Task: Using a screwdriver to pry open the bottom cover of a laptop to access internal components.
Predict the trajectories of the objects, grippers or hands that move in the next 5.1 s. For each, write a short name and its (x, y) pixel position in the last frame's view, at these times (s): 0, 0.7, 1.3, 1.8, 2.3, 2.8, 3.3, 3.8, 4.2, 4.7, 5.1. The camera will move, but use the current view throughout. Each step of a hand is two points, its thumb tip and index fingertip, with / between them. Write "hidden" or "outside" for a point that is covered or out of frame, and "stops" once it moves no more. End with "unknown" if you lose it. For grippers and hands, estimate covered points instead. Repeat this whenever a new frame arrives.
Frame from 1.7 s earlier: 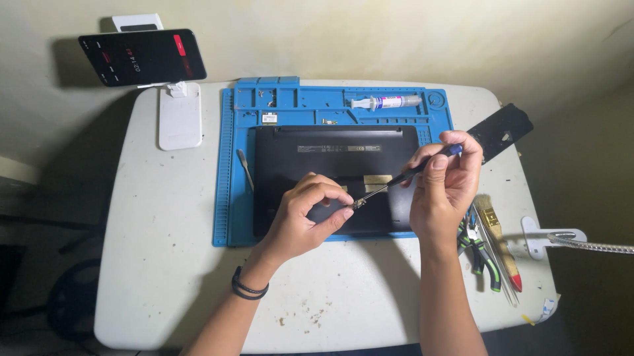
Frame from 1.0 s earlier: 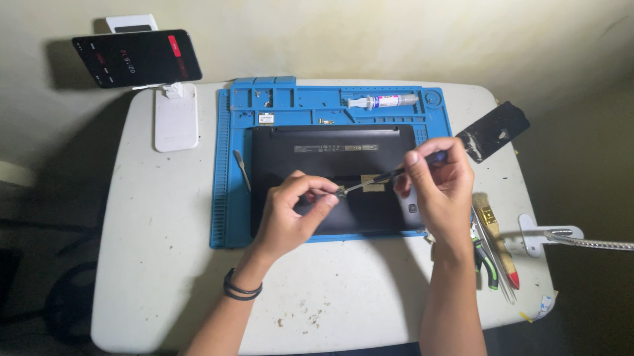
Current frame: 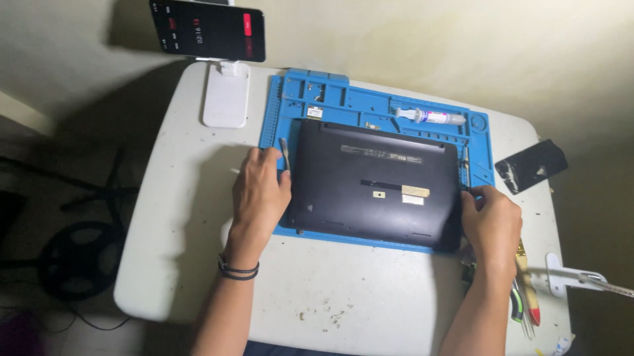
black laptop: (373, 185) (376, 184) (380, 185) (403, 172) (425, 166) (405, 178) (388, 185) (386, 188) (382, 188) (378, 185) (374, 183)
flat metal pry tool: (285, 156) (287, 152) (294, 190) (300, 221) (301, 200) (301, 180) (301, 160) (290, 157) stops
left hand: (285, 173)/(280, 161) (290, 160)/(278, 154) (286, 161)/(276, 143) (277, 169)/(285, 137) (278, 165)/(284, 149) (288, 161)/(288, 155) (288, 159)/(283, 144) (274, 180)/(279, 172) (276, 178)/(272, 162) (278, 176)/(274, 172) (277, 173)/(277, 172)
right hand: (467, 195)/(469, 195) (437, 186)/(467, 184) (444, 176)/(471, 186) (484, 181)/(484, 169) (514, 197)/(516, 169) (486, 180)/(482, 176) (470, 182)/(464, 177) (456, 187)/(464, 176) (464, 189)/(464, 178) (456, 177)/(472, 174) (451, 179)/(466, 178)

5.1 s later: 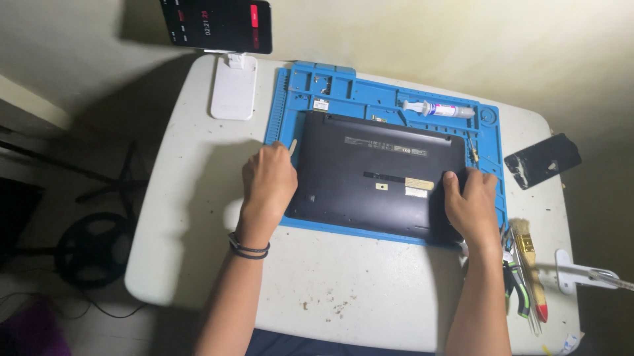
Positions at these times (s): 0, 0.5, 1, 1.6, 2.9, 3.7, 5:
black laptop: (377, 177) (384, 177) (384, 177) (384, 177) (384, 177) (379, 179) (404, 167)
flat metal pry tool: (292, 149) (292, 149) hidden hidden (330, 172) (462, 187) (529, 159)
left hand: (279, 165)/(279, 164) (284, 164)/(279, 165) (281, 162)/(274, 157) (288, 163)/(278, 153) (332, 148)/(329, 143) (311, 166)/(294, 156) (337, 174)/(316, 140)
right hand: (454, 172)/(470, 172) (362, 180)/(378, 160) (315, 189)/(320, 172) (299, 194)/(302, 178) (337, 174)/(325, 158) (465, 201)/(476, 197) (534, 165)/(492, 169)

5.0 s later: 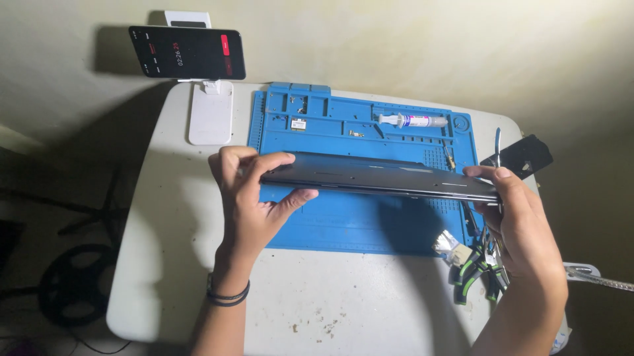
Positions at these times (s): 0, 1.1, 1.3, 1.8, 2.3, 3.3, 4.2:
black laptop: (381, 178) (375, 172) (374, 171) (373, 172) (367, 171) (390, 183) (389, 171)
flat metal pry tool: (497, 163) (372, 178) (373, 180) (449, 181) (429, 178) hidden (481, 184)
left hand: (312, 192)/(291, 160) (315, 183)/(294, 164) (316, 184)/(295, 165) (318, 182)/(295, 165) (318, 184)/(291, 164) (310, 188)/(261, 176) (317, 184)/(289, 178)
right hand: (502, 169)/(465, 175) (425, 162)/(381, 175) (427, 165)/(383, 177) (442, 186)/(388, 179) (412, 170)/(373, 178) (342, 166)/(316, 179) (462, 196)/(415, 187)

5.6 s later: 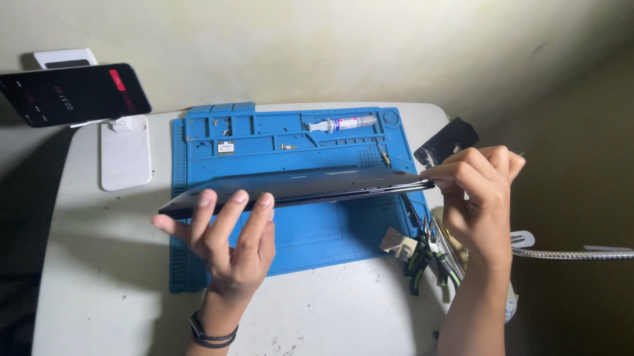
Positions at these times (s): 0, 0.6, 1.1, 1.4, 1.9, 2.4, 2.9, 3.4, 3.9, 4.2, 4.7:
black laptop: (302, 189) (302, 185) (302, 184) (302, 187) (301, 192) (292, 196) (287, 197) stops
flat metal pry tool: (438, 179) (448, 175) (446, 177) (452, 182) (447, 189) (460, 185) (436, 189) (414, 192) (380, 195) stops
left hand: (266, 211)/(268, 202) (285, 193)/(300, 196) (306, 201)/(299, 196) (301, 205)/(297, 202) (301, 217)/(298, 213) (301, 218)/(301, 219) (302, 217)/(303, 223) (300, 214)/(304, 223) (274, 218)/(259, 218) stops
right hand: (462, 191)/(426, 182) (466, 192)/(437, 177) (446, 166)/(432, 175) (474, 196)/(442, 184) (461, 196)/(435, 196) (402, 187)/(400, 197) (386, 189)/(381, 201) (359, 195)/(359, 206) (335, 193)/(340, 204) (331, 192)/(335, 206) (331, 186)/(341, 205)

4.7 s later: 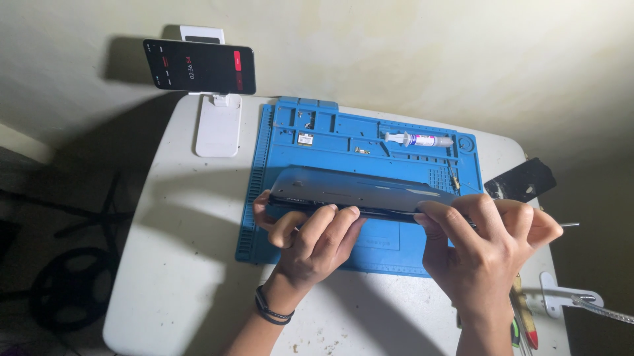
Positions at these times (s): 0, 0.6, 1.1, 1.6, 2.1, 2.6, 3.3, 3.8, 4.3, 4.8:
black laptop: (381, 197) (383, 201) (393, 205) (387, 205) (360, 200) (292, 194) (286, 192) (292, 186) stops
flat metal pry tool: (475, 220) (420, 209) (509, 200) (525, 199) (377, 218) (409, 226) (407, 187) (419, 185) (416, 191) (418, 191)
left hand: (361, 214)/(352, 213) (354, 219)/(296, 205) (352, 215)/(277, 176) (353, 214)/(269, 171) (344, 216)/(274, 186) (333, 208)/(267, 189) (326, 204)/(267, 187) (339, 202)/(269, 182) (326, 192)/(271, 181) (325, 196)/(269, 185)
right hand: (430, 199)/(433, 220) (408, 204)/(416, 205) (512, 216)/(494, 201) (523, 216)/(521, 199) (361, 205)/(311, 208) (348, 209)/(304, 221) (341, 196)/(314, 207) (345, 178)/(331, 196) (347, 191)/(307, 186) (345, 188)/(311, 187)

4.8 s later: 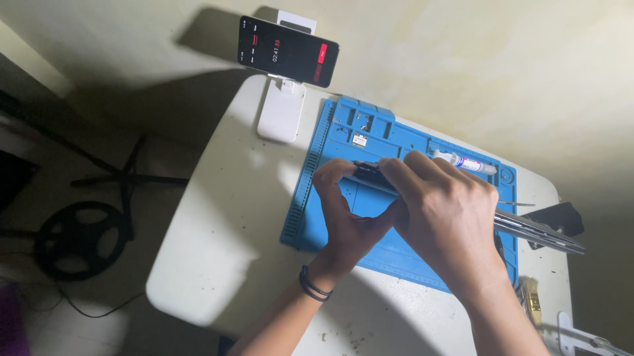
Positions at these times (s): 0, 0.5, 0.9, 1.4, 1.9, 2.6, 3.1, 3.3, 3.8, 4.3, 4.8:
black laptop: (374, 178) (451, 205) (462, 203) (450, 200) (453, 197) (453, 203) (456, 202) (461, 207) (428, 204) (433, 215) (408, 218)
flat metal pry tool: (507, 203) (561, 226) (568, 238) (547, 221) (562, 220) (589, 238) (576, 213) (541, 212) (495, 206) hidden hidden
left hand: (401, 192)/(356, 172) (403, 206)/(354, 179) (418, 213)/(407, 197) (447, 226)/(429, 209) (467, 228)/(466, 211) (513, 234)/(493, 222) (503, 230)/(500, 222) (497, 234)/(504, 230) (465, 230)/(466, 219) (309, 190)/(309, 152) (320, 188)/(333, 147)
right hand: (426, 188)/(396, 181) (548, 226)/(546, 219) (541, 231)/(548, 227) (482, 204)/(490, 211) (504, 198)/(505, 205) (578, 228)/(543, 223) (571, 208)/(549, 205) (533, 220)/(522, 212) (505, 211)/(502, 207) (508, 220)/(484, 208) (483, 241)/(486, 213)

